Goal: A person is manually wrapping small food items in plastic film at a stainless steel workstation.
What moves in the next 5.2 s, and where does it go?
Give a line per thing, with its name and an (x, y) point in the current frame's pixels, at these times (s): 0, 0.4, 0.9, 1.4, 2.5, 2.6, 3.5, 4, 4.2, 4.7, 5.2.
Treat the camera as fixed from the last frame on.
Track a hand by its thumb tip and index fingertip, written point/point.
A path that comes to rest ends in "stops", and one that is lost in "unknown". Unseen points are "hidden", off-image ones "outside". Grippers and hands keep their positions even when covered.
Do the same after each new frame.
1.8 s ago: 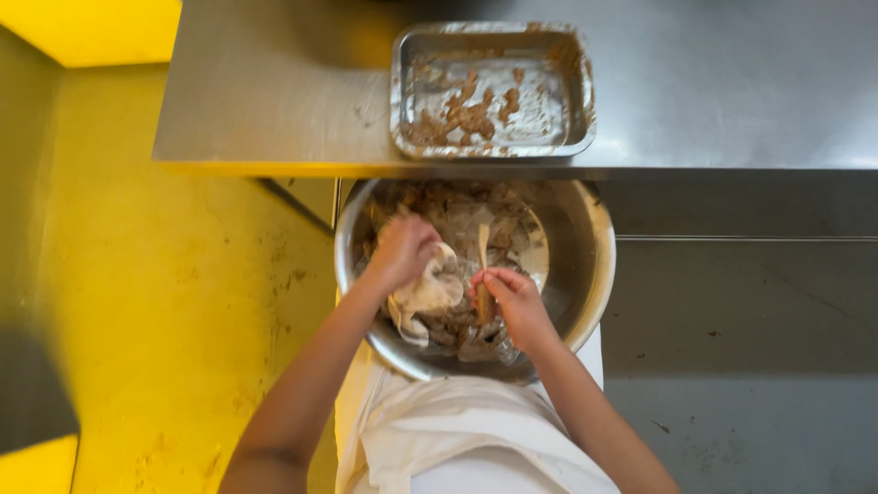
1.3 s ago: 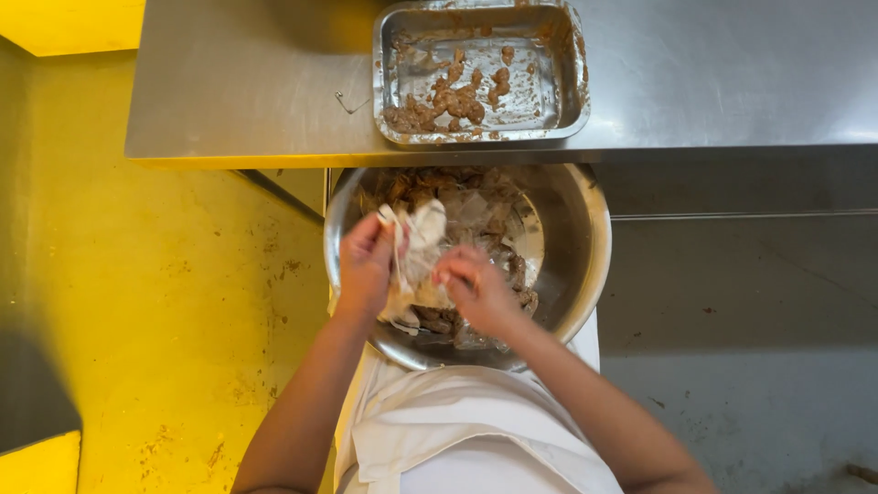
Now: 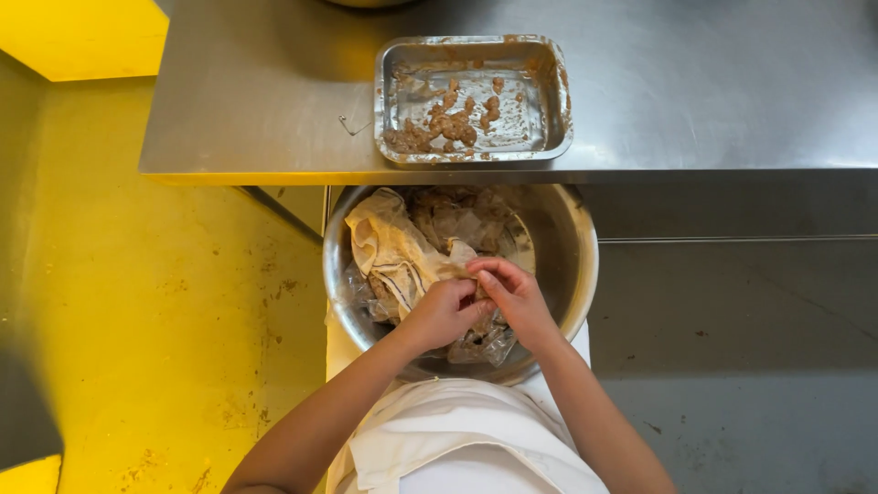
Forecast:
small sausage in plastic film: (480, 291) (469, 282) (475, 263) (464, 326) (579, 283) (583, 288) (453, 287) (466, 290) (470, 314) (485, 308) (494, 311)
left hand: (496, 308)/(473, 314) (483, 300)/(473, 302) (474, 254)/(494, 261) (409, 204)/(420, 230) (461, 161)/(461, 157) (426, 150)/(452, 118) (463, 249)/(465, 265) (463, 275)/(463, 276) (464, 302)/(463, 298) (479, 303)/(477, 300) (472, 265)/(474, 250)
right hand: (482, 271)/(471, 268) (473, 273)/(473, 263) (471, 266)/(460, 267) (469, 299)/(456, 307) (584, 255)/(567, 275) (588, 258)/(568, 275) (467, 267)/(465, 265) (472, 278)/(468, 271) (473, 301)/(472, 289) (488, 302)/(483, 286) (496, 284)/(482, 282)

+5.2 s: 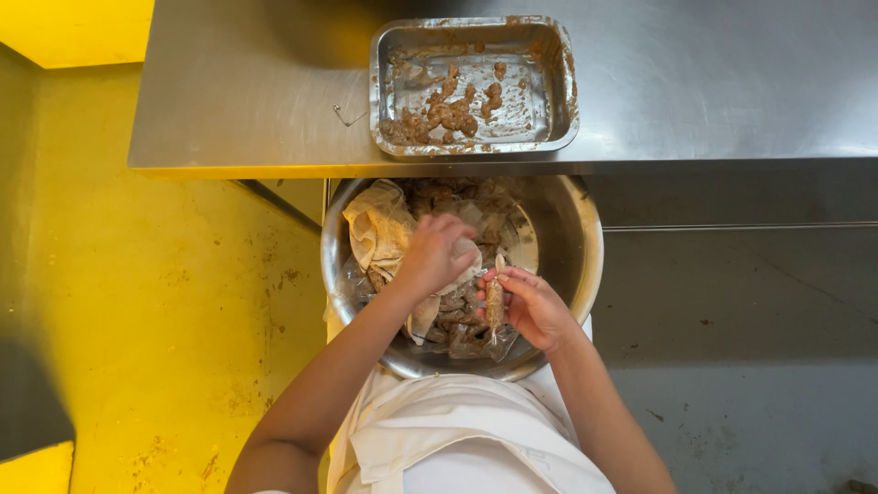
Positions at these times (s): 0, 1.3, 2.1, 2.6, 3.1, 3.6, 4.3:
small sausage in plastic film: (494, 303) outside hidden hidden hidden hidden hidden
small sausage in plastic film: hidden hidden (479, 303) (489, 286) (556, 277) (520, 263) (474, 258)
left hand: (471, 256)/(474, 240) (422, 72)/outside (460, 199)/(470, 232) (480, 263)/(501, 245) (473, 228)/(477, 221) (395, 229)/(404, 184) (455, 234)/(455, 207)
right hand: (497, 275)/(482, 273) (512, 304)/(506, 315) (488, 266)/(481, 279) (489, 261)/(479, 275) (548, 269)/(538, 275) (511, 253)/(508, 260) (472, 251)/(469, 241)

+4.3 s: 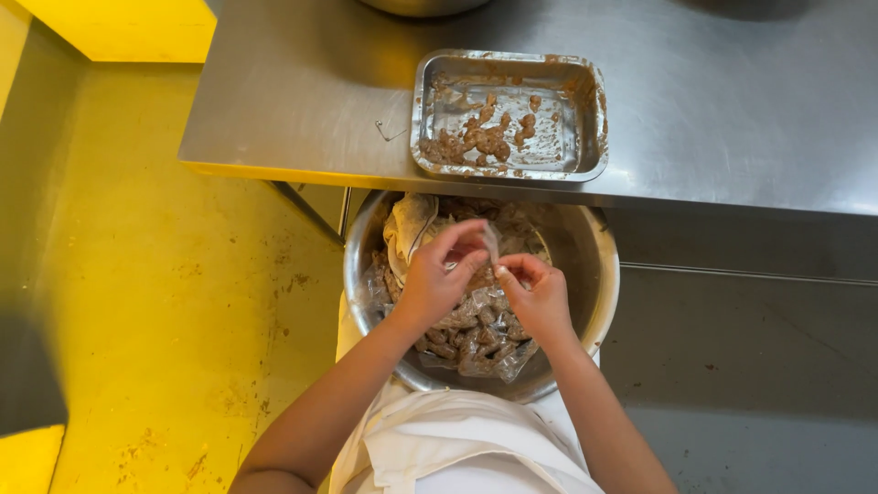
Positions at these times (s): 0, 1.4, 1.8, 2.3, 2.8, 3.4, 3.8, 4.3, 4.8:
stained cream cloth: (409, 231) (422, 233) (463, 259) (445, 249) stops
small sausage in plastic film: (501, 279) (489, 331) (475, 281) (486, 249) hidden hidden hidden hidden hidden
small sausage in plastic film: hidden hidden hidden hidden (495, 282) (492, 322) (503, 328) (496, 309) (638, 306)
left hand: (488, 254)/(490, 228) (440, 265)/(434, 244) (467, 261)/(479, 256) (504, 272)/(496, 223) (485, 281)/(512, 236) (482, 212)/(485, 228) (460, 209)/(469, 212) (489, 304)/(489, 300) (480, 160)/(485, 143)
right hand: (498, 272)/(496, 262) (497, 301)/(483, 307) (483, 275)/(478, 281) (511, 241)/(500, 223) (500, 282)/(496, 280) (512, 282)/(502, 291) (507, 301)/(496, 304) (501, 300)/(495, 306) (645, 278)/(626, 289)

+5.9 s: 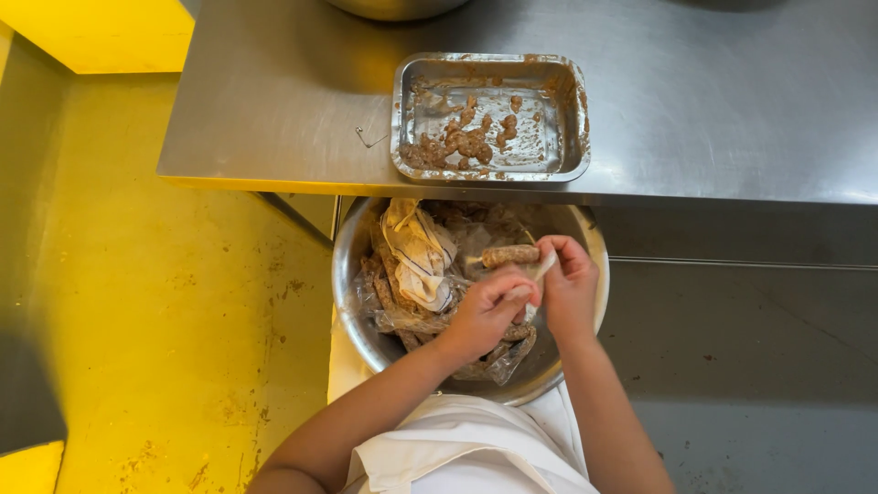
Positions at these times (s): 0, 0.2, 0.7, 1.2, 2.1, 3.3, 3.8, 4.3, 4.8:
stained cream cloth: (417, 254) (417, 254) (417, 254) (417, 254) (417, 254) (448, 290) (417, 254) stops
small sausage in plastic film: (509, 255) (488, 303) (480, 273) (480, 265) (472, 307) (474, 278) (469, 256) hidden hidden
small sausage in plastic film: hidden hidden hidden hidden hidden hidden hidden (462, 306) (483, 308)
metal safety pin: (364, 139) (364, 139) (367, 157) (364, 146) (357, 124) stops
left hand: (533, 289)/(540, 302) (482, 275)/(487, 288) (386, 192)/(383, 165) (471, 246)/(484, 247) (478, 309)/(476, 305) (472, 256)/(472, 255) (486, 273)/(481, 227) (431, 222)/(440, 196) (472, 209)/(485, 229)
right hand: (544, 245)/(536, 248) (502, 284)/(501, 278) (509, 258)/(504, 256) (502, 247)/(500, 247) (489, 301)/(493, 286) (480, 270)/(475, 271) (500, 248)/(492, 239) (462, 307)/(453, 305) (491, 271)/(487, 275)

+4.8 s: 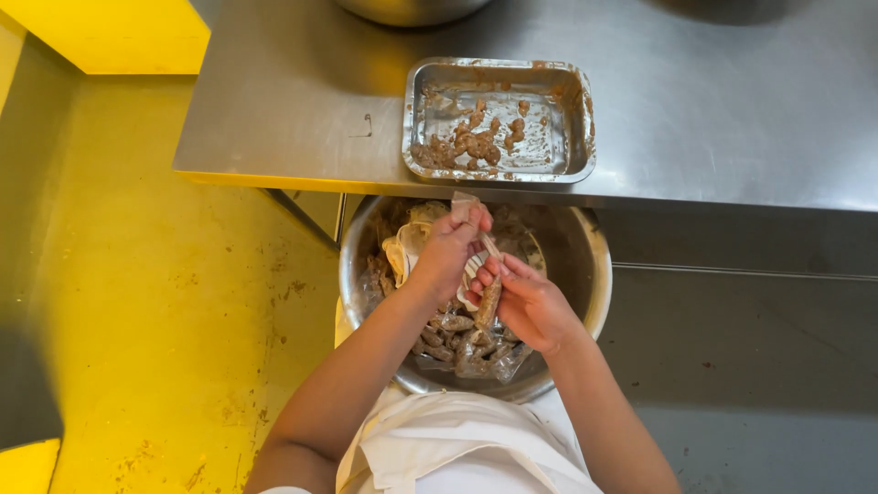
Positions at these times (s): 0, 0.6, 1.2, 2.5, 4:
small sausage in plastic film: (488, 303) (493, 300) (648, 300) (482, 275) (502, 319)
left hand: (479, 208)/(491, 227) (491, 278)/(493, 262) (453, 162)/(450, 163) (473, 271)/(480, 275) (510, 298)/(511, 293)
right hand: (497, 267)/(493, 271) (488, 281)/(475, 277) (659, 288)/(648, 303) (498, 258)/(493, 259) (511, 307)/(498, 302)

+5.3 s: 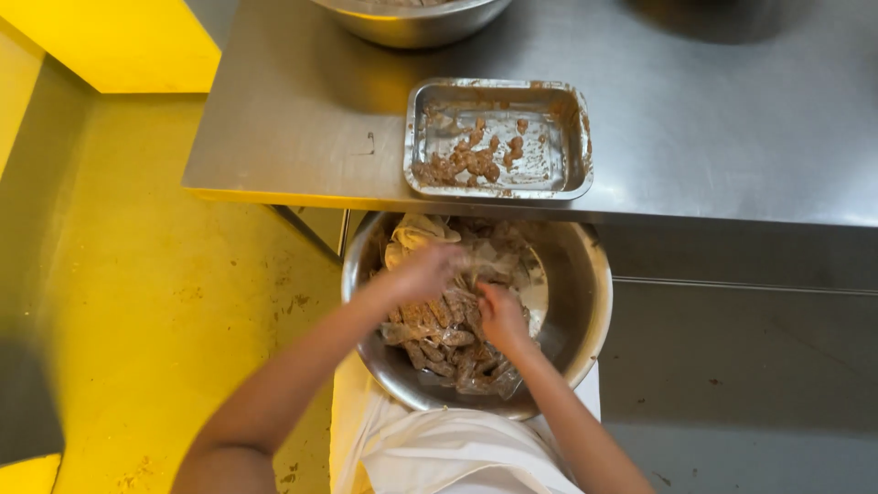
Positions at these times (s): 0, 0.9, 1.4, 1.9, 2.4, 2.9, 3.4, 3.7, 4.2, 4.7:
small sausage in plastic film: (479, 290) (491, 336) (520, 338) (550, 340) (581, 343) (540, 300) (504, 301) (508, 309) (478, 323) (488, 298)
left hand: (453, 281)/(468, 257) (497, 239)/(499, 242) unknown
right hand: (480, 301)/(478, 285) (508, 298)/(502, 305) unknown

